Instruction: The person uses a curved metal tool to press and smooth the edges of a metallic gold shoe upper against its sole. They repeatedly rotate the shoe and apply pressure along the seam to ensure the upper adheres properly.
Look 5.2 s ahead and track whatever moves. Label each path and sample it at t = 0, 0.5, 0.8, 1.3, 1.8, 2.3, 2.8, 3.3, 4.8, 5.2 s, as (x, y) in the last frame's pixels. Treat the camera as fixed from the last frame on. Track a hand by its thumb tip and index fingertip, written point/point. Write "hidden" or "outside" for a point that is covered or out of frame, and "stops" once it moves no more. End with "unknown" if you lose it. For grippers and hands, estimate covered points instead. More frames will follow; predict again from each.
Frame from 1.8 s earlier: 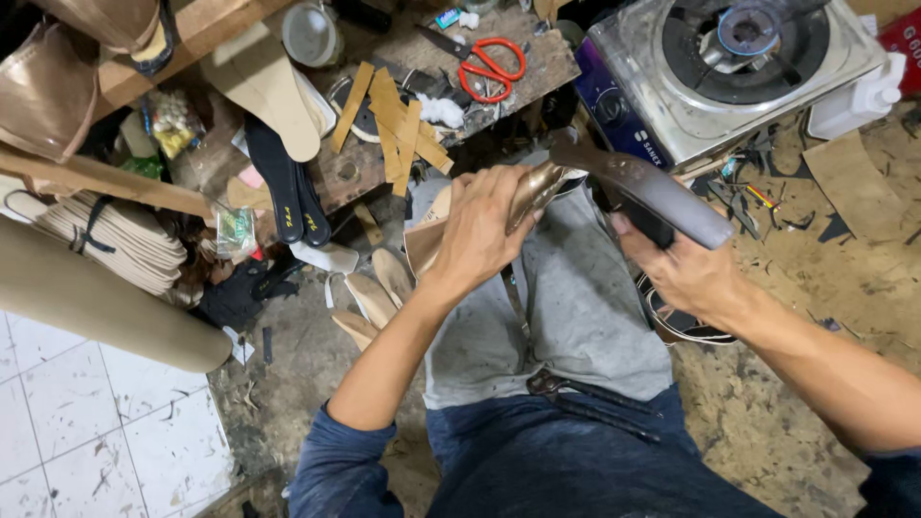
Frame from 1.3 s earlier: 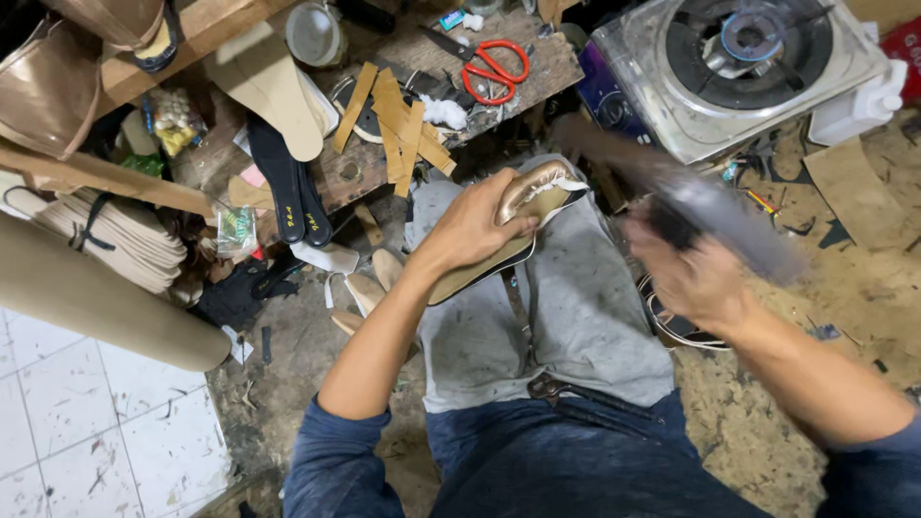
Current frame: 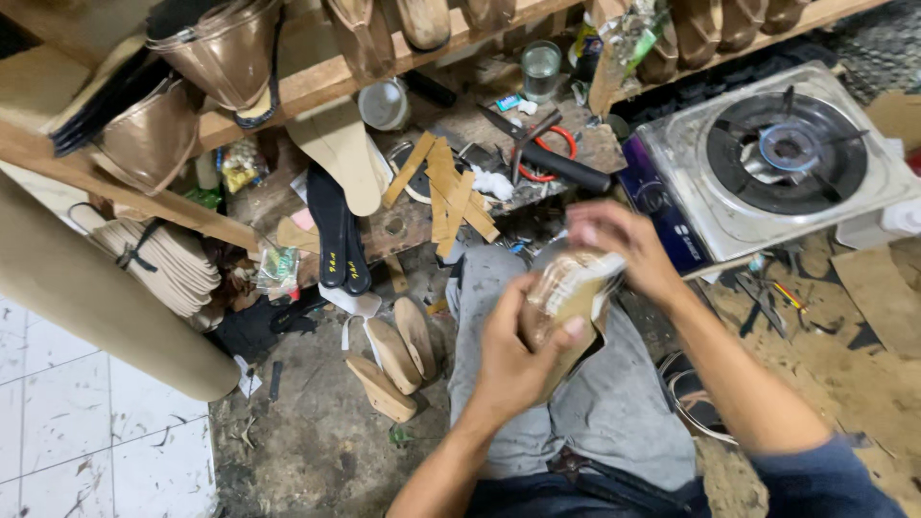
gold shoe on a wooden last: (570, 305) (745, 290) (897, 193) outside (882, 151) (606, 347) (562, 252) (564, 268) (582, 295) (613, 308)
black metal pincers: (604, 479) (604, 479) (604, 479) (604, 479) (604, 479) (604, 479) (596, 468) (660, 371) (649, 360) (693, 384)
left hand: (576, 326)/(548, 283) (612, 331)/(608, 280) (559, 336)/(570, 311) (556, 332)/(568, 309) (557, 333)/(569, 308) (572, 273)/(575, 261) (563, 249)/(536, 209) (577, 273)/(537, 220) (588, 306)/(579, 248) (604, 321)/(618, 275)
right hand: (587, 235)/(574, 212) (746, 331)/(725, 300) (892, 229)/outside (900, 162)/(866, 130) (874, 188)/(886, 119) (660, 358)/(609, 354) (600, 490)/(605, 463) (620, 364)/(639, 354) (637, 376)/(613, 359) (658, 398)/(666, 388)

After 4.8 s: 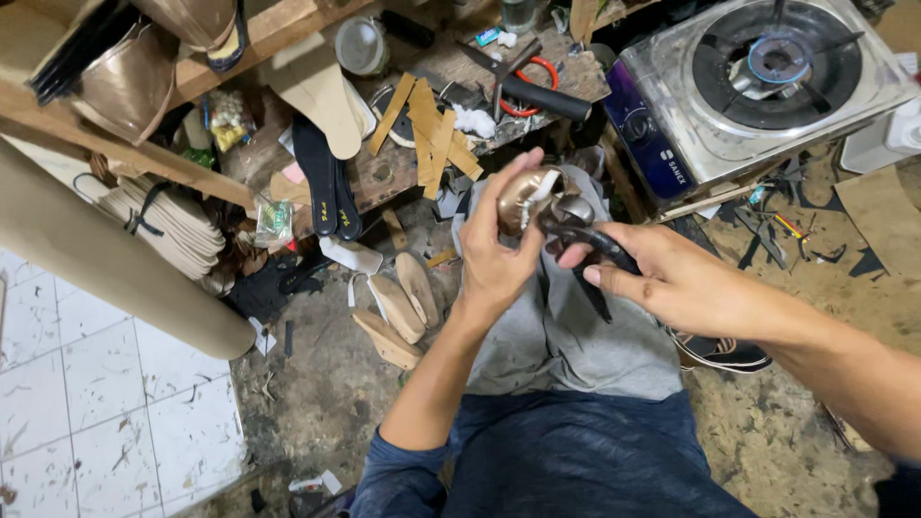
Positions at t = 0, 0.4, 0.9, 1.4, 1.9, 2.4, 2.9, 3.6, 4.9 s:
gold shoe on a wooden last: (532, 201) (556, 205) (547, 192) (510, 190) (534, 194) (538, 209) (554, 216) (524, 207) (520, 222)
black metal pincers: (587, 248) (617, 254) (587, 236) (687, 183) (649, 207) (587, 256) (603, 234) (549, 224) (543, 248)
left hand: (540, 214)/(525, 152) (547, 218)/(559, 172) (538, 197)/(552, 166) (455, 172)/(474, 144) (489, 175)/(505, 141) (520, 203)/(532, 163) (547, 220)/(556, 175) (512, 204)/(523, 157) (510, 221)/(500, 143)
right hand: (588, 276)/(569, 267) (601, 287)/(614, 284) (567, 257)/(587, 251) (689, 147)/(676, 157) (643, 198)/(623, 202) (575, 279)/(555, 273) (617, 278)/(634, 251) (561, 246)/(574, 221) (559, 259)/(559, 242)

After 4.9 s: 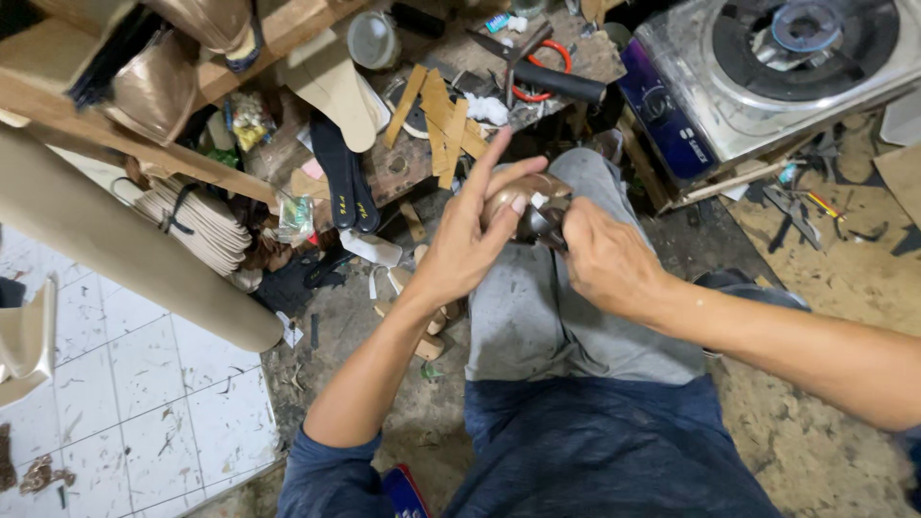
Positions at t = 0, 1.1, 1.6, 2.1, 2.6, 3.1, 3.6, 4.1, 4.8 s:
gold shoe on a wooden last: (525, 201) (521, 206) (523, 203) (516, 210) (514, 211) (510, 211) (511, 215) (509, 217) (544, 241)
black metal pincers: (550, 227) (547, 236) (562, 272) (535, 254) (536, 254) (527, 252) (523, 268) (508, 280) (580, 368)
left hand: (516, 201)/(503, 121) (515, 216)/(499, 141) (506, 225)/(496, 147) (505, 225)/(501, 170) (495, 236)/(484, 165) (491, 237)/(486, 175) (493, 248)/(491, 192) (498, 251)/(494, 219) (545, 193)/(542, 182)
right hand: (569, 239)/(568, 221) (556, 255)/(567, 234) (541, 285)/(527, 287) (529, 268)/(545, 246) (527, 275)/(543, 261) (529, 276)/(542, 255) (520, 292)/(540, 277) (507, 303)/(524, 288) (573, 94)/(575, 82)

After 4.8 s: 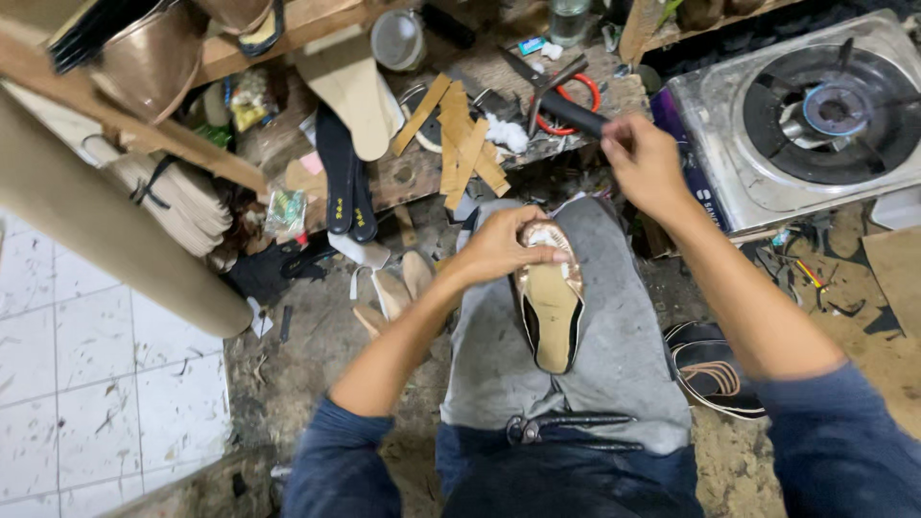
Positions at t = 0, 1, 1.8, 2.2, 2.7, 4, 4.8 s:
gold shoe on a wooden last: (550, 295) (568, 303) stops
curved metal cobbler's hammer with black handle: (567, 111) (615, 278) (684, 293) (708, 347) (671, 296) (701, 259) (610, 247)
left hand: (560, 247)/(556, 233) (543, 191)/(591, 224) (552, 194)/(592, 229) (551, 195)/(590, 228) (550, 195)/(588, 227) (553, 196)/(587, 228) (550, 199)/(563, 209)
right hand: (601, 145)/(605, 133) (608, 289)/(624, 285) (649, 316)/(647, 321) (648, 323)/(648, 315) (628, 313)/(640, 293) (647, 271)/(646, 280) (601, 277)/(619, 277)

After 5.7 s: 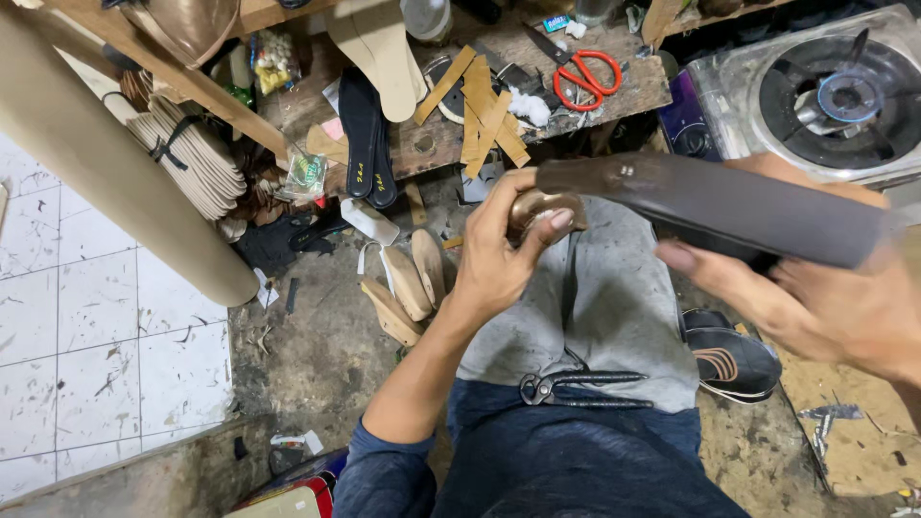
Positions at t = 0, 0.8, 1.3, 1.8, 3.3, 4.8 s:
gold shoe on a wooden last: (547, 216) (530, 224) (507, 225) (497, 226) (501, 229) (541, 200)
curved metal cobbler's hammer with black handle: (705, 223) (634, 202) (603, 184) (586, 175) (600, 170) (670, 183)
left hand: (564, 220)/(547, 173) (530, 225)/(516, 192) (498, 225)/(483, 198) (486, 223)/(471, 198) (484, 226)/(471, 201) (550, 195)/(537, 162)
right hand: (660, 257)/(673, 198) (617, 249)/(626, 208) (591, 235)/(599, 216) (577, 226)/(580, 204) (579, 226)/(586, 218) (642, 216)/(644, 213)

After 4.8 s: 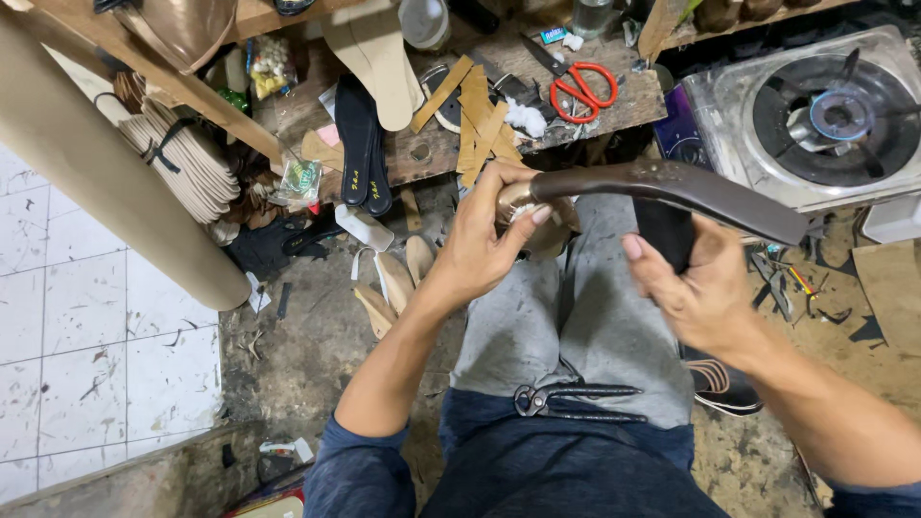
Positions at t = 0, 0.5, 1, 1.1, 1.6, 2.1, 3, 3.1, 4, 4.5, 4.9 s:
gold shoe on a wooden last: (535, 216) (563, 204) (566, 181) (565, 179) (574, 193) (565, 196) (617, 292) (642, 296) stops
curved metal cobbler's hammer with black handle: (665, 206) (677, 218) (720, 292) (620, 230) (705, 112) (704, 120) (632, 429) stops
left hand: (544, 210)/(532, 177) (584, 193)/(576, 159) (577, 174)/(582, 131) (579, 174)/(581, 132) (585, 185)/(582, 147) (580, 186)/(570, 149) (543, 195)/(618, 192) (579, 187)/(647, 166) (631, 227)/(659, 170) (632, 226)/(662, 169) (618, 216)/(651, 166)
right hand: (636, 235)/(638, 231) (654, 244)/(672, 211) (642, 251)/(677, 222) (624, 243)/(661, 211) (656, 181)/(667, 146) (668, 174)/(683, 152) (680, 341)/(646, 309) (697, 353)/(628, 306) (693, 363)/(638, 291) (690, 362)/(636, 295) (683, 363)/(656, 299)

